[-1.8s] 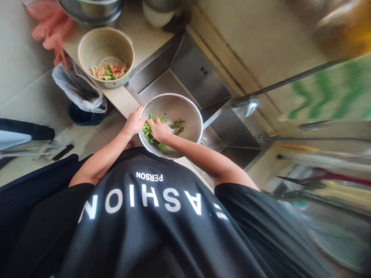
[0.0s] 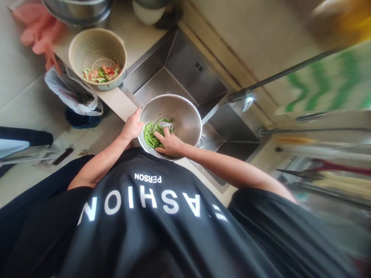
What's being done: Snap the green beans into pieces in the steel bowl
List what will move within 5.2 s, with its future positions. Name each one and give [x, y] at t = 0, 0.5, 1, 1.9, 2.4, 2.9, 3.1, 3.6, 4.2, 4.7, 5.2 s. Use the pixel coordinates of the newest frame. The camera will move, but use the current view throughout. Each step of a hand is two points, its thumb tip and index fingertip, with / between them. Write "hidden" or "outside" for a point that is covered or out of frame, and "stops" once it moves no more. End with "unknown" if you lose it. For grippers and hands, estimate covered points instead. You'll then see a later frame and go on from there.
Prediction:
steel bowl: [170, 127] [171, 125] [170, 123] [173, 102] [167, 96] [165, 93] [165, 91] [172, 94] [184, 89] [188, 83] [189, 84]
bunch of green beans: [155, 134] [156, 130] [157, 131] [167, 109] [165, 102] [165, 100] [165, 99] [167, 100] [178, 96] [181, 91] [183, 92]
chrome swivel faucet: [275, 77] [275, 77] [275, 77] [275, 77] [275, 77] [268, 79] [268, 51] [253, 67] [254, 67] [251, 66] [248, 68]
left hand: [141, 121]/[146, 110] [141, 120]/[146, 110] [142, 125]/[145, 112] [150, 116]/[152, 108] [150, 111]/[151, 101] [148, 110]/[148, 101] [150, 108]/[149, 99] [156, 108]/[155, 98] [169, 103]/[166, 91] [172, 98]/[170, 87] [174, 99]/[173, 89]
right hand: [157, 147]/[155, 131] [151, 129]/[155, 115] [153, 119]/[154, 119] [218, 96]/[208, 98] [278, 116]/[267, 115] [274, 85]/[267, 92] [253, 48]/[254, 43] [248, 94]/[234, 101] [246, 86]/[234, 98] [244, 91]/[237, 101] [246, 89]/[239, 99]

